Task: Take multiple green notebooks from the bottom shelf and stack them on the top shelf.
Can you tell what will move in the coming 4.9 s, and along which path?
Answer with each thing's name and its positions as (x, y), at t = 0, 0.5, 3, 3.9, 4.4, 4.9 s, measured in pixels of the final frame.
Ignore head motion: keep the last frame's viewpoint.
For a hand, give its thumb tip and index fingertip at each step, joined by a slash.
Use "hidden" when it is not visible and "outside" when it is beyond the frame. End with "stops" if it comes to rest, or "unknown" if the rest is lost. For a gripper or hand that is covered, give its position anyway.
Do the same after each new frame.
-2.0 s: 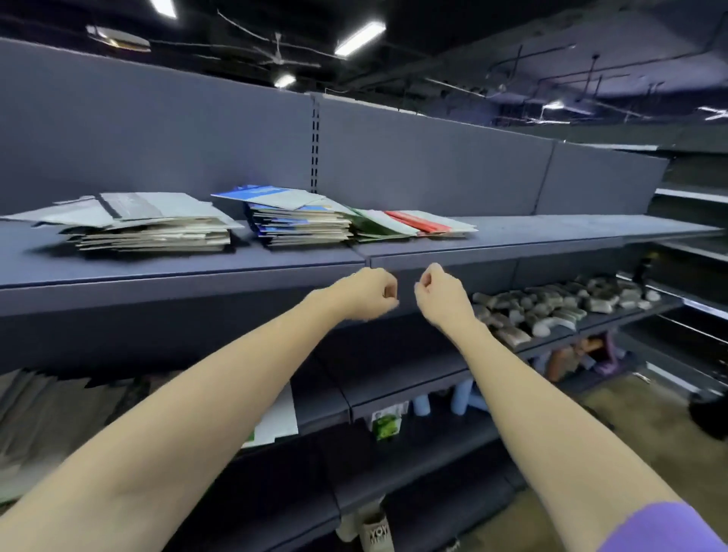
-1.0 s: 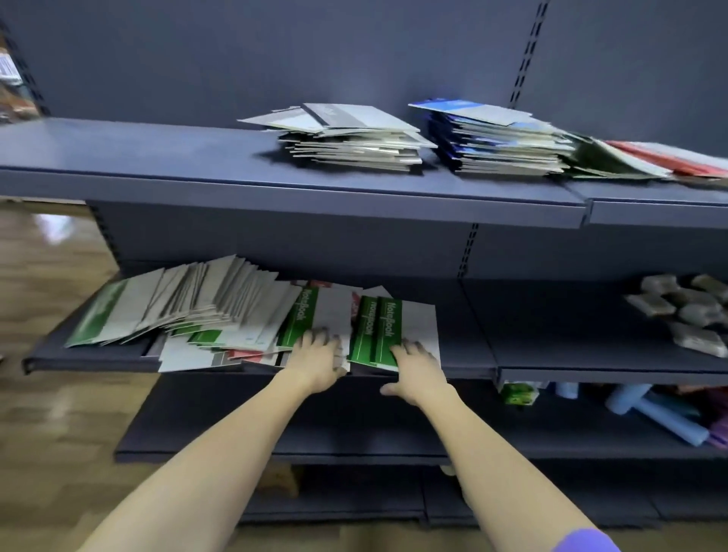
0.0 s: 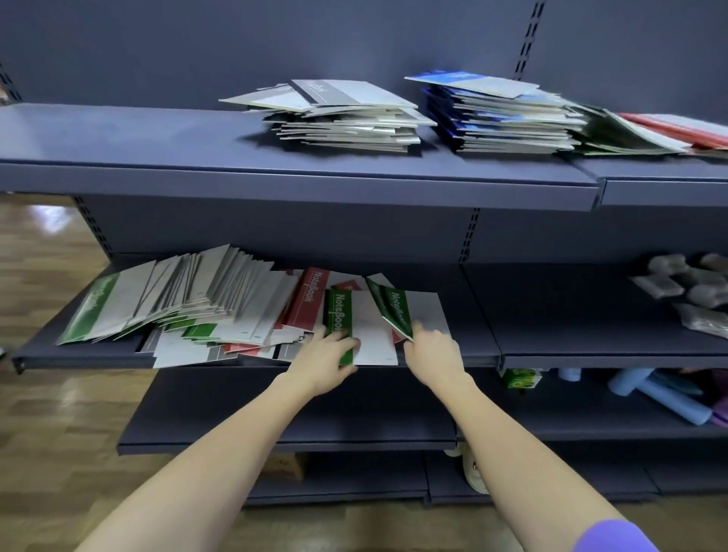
green and white notebook: (417, 316) (416, 302) (424, 363) (553, 331) (674, 275) (634, 139)
green and white notebook: (382, 304) (387, 291) (386, 362) (493, 323) (568, 277) (525, 153)
green and white notebook: (358, 327) (378, 317) (376, 371) (485, 335) (556, 293) (511, 170)
red and white notebook: (381, 336) (381, 336) (371, 360) (473, 332) (549, 313) (514, 153)
left hand: (355, 364)/(355, 347) (374, 352)/(345, 310) (353, 368)/(365, 355) (447, 340)/(500, 293) (524, 299)/(607, 244) (498, 121)/(537, 70)
right hand: (415, 340)/(417, 332) (421, 329)/(417, 320) (445, 382)/(446, 379) (571, 346)/(565, 336) (703, 276)/(685, 272) (659, 160)/(643, 149)

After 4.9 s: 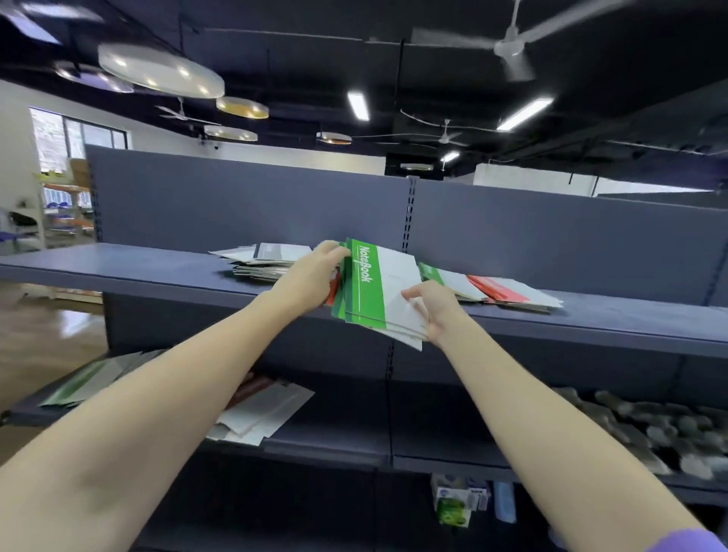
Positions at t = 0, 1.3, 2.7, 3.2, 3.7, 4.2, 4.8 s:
green and white notebook: (383, 287) (427, 252) (439, 292) hidden hidden hidden hidden
green and white notebook: (348, 290) (378, 246) (401, 253) (435, 276) (432, 279) (431, 288) hidden
green and white notebook: (340, 298) (355, 246) (364, 249) (375, 251) (376, 251) (383, 247) (434, 277)
red and white notebook: (333, 289) (360, 222) (357, 232) (359, 231) (358, 231) (355, 255) (379, 252)
left hand: (323, 274)/(345, 253) (359, 229)/(358, 228) (358, 235)/(350, 242) stops
right hand: (399, 298)/(400, 292) (455, 257)/(455, 253) (411, 255)/(431, 258) (442, 279)/(464, 277) (446, 278)/(457, 276) (403, 257)/(421, 255) (461, 280)/(465, 280)

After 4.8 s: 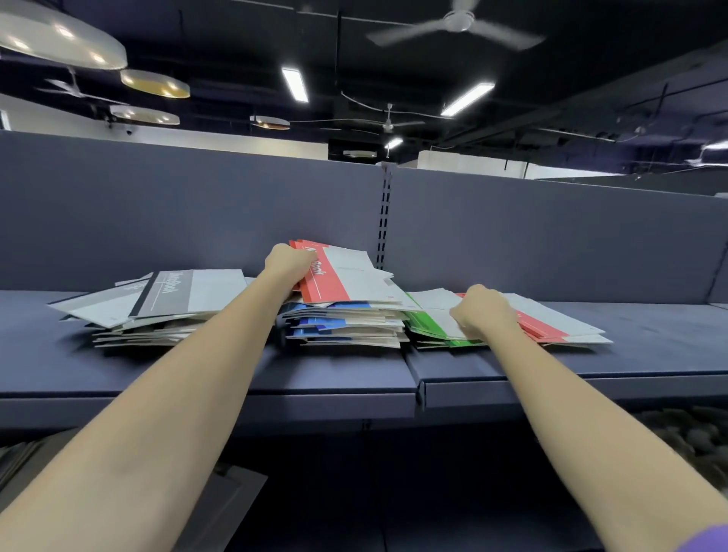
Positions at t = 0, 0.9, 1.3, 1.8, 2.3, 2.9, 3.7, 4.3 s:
green and white notebook: (437, 315) (452, 326) stops
red and white notebook: (347, 275) (358, 274) (443, 265) (525, 307) (521, 316) hidden hidden hidden
red and white notebook: (295, 247) (309, 256) (363, 236) (435, 278) (457, 270) (511, 312) stops
left hand: (310, 256)/(304, 262) (313, 238)/(302, 253) (352, 202)/(340, 202) (425, 248)/(418, 245) (444, 259)/(442, 255) (503, 310)/(488, 317) (461, 345)/(462, 337) (241, 547)/outside
right hand: (467, 310)/(471, 309) (379, 283)/(412, 285) (483, 278)/(480, 274) (568, 299)/(586, 306) (538, 321)/(555, 317) (559, 322)/(572, 330) (528, 358)/(514, 352) (346, 509)/(358, 474)

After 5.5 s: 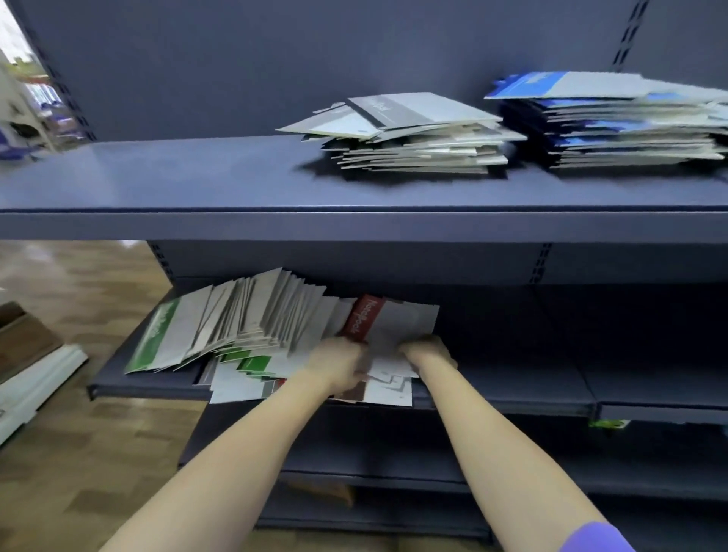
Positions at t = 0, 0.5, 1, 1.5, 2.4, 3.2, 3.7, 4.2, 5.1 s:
red and white notebook: hidden hidden hidden (377, 372) (456, 378) (474, 428) (453, 369) (431, 370) (605, 368)
red and white notebook: (387, 326) (394, 334) (385, 345) (452, 366) (525, 392) (540, 405) (575, 393) (552, 369) outside
white notebook with dark spine: hidden hidden hidden hidden (401, 375) (520, 366) (506, 399) (494, 389) (697, 439)
grey and white notebook: hidden hidden (380, 386) (458, 401) hidden hidden hidden hidden hidden
left hand: (368, 370)/(364, 358) (355, 364)/(358, 358) (338, 366)/(344, 365) (407, 395)/(420, 378) (406, 432)/(405, 405) (464, 370)/(476, 350) (459, 418)/(460, 409) (433, 403)/(430, 383) (567, 380)/(595, 351)
right hand: (393, 349)/(404, 355) (392, 354)/(413, 368) (399, 413)/(392, 399) (471, 424)/(464, 402) (536, 418)/(533, 403) (537, 424)/(543, 405) (528, 421)/(524, 412) (534, 431)/(531, 406) (723, 513)/outside

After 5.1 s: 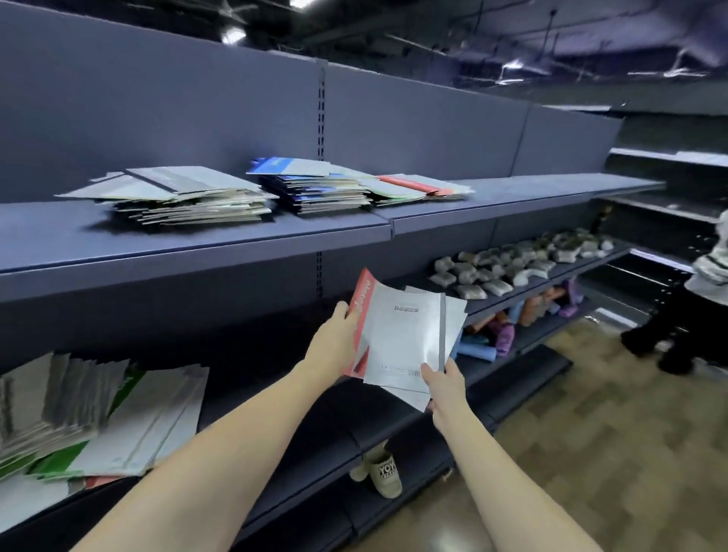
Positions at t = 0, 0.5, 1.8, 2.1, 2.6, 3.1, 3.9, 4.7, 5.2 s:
red and white notebook: (362, 322) (446, 222) (424, 172) (423, 184) (414, 188) stops
red and white notebook: (454, 324) (551, 241) (473, 180) (466, 165) (425, 176) (428, 177) (415, 124) (222, 110) (54, 108)
white notebook with dark spine: (404, 338) (489, 255) (508, 171) (500, 151) (448, 151) (454, 148) (452, 128) (293, 122) (222, 167)
grey and white notebook: hidden hidden hidden hidden hidden (426, 141) (415, 100) (191, 69) outside
grey and white notebook: hidden hidden hidden hidden hidden hidden hidden (181, 63) outside
left hand: (344, 334)/(353, 313) (441, 244)/(437, 225) (421, 171)/(421, 162) (426, 179)/(424, 184) (426, 153)/(427, 160) (432, 160)/(427, 154) (412, 129)/(408, 123) (203, 103)/(196, 100) (4, 106)/outside
right hand: (423, 369)/(426, 353) (498, 287)/(507, 276) (515, 191)/(517, 184) (506, 172)/(509, 164) (459, 165)/(455, 163) (461, 164)/(458, 168) (459, 144)/(457, 146) (293, 151)/(272, 132) (171, 176)/(180, 196)

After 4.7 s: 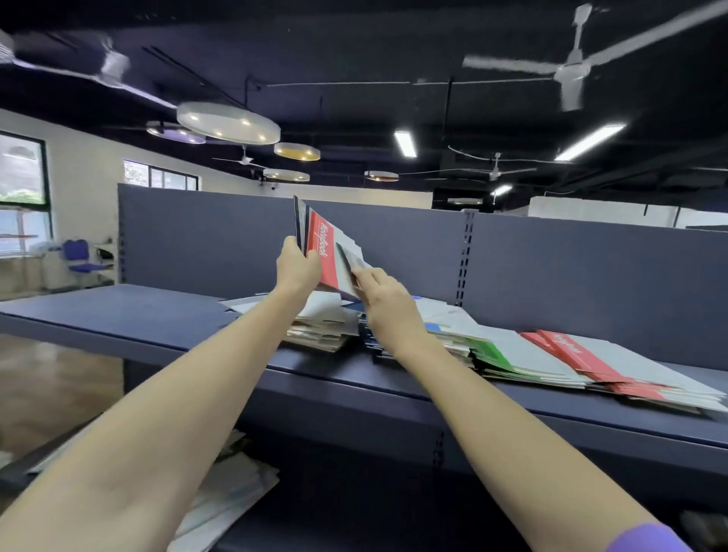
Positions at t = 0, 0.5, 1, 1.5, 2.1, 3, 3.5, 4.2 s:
red and white notebook: (332, 255) (232, 252) (264, 252) (376, 258) (602, 327) (609, 367) stops
white notebook with dark spine: (351, 271) (283, 301) (308, 305) (308, 305) (308, 305) (308, 305) (308, 305) hidden
grey and white notebook: (305, 228) (184, 224) (207, 241) (323, 243) (506, 276) (609, 330) (563, 289) (372, 242)
grey and white notebook: (298, 224) (176, 220) (198, 239) (312, 236) (463, 244) (510, 283) (499, 280) (307, 279)
left hand: (306, 251)/(306, 249) (190, 252)/(195, 248) (225, 260)/(221, 255) (332, 259)/(323, 258) (473, 275)/(469, 267) (486, 298)/(483, 279) (473, 281)/(479, 271) (282, 273)/(286, 257)
right hand: (370, 296)/(356, 276) (256, 302)/(275, 317) (293, 252)/(281, 277) (398, 284)/(405, 277) (682, 351)/(664, 333) (659, 346)/(655, 342) (602, 285)/(590, 271) (400, 242)/(393, 230)

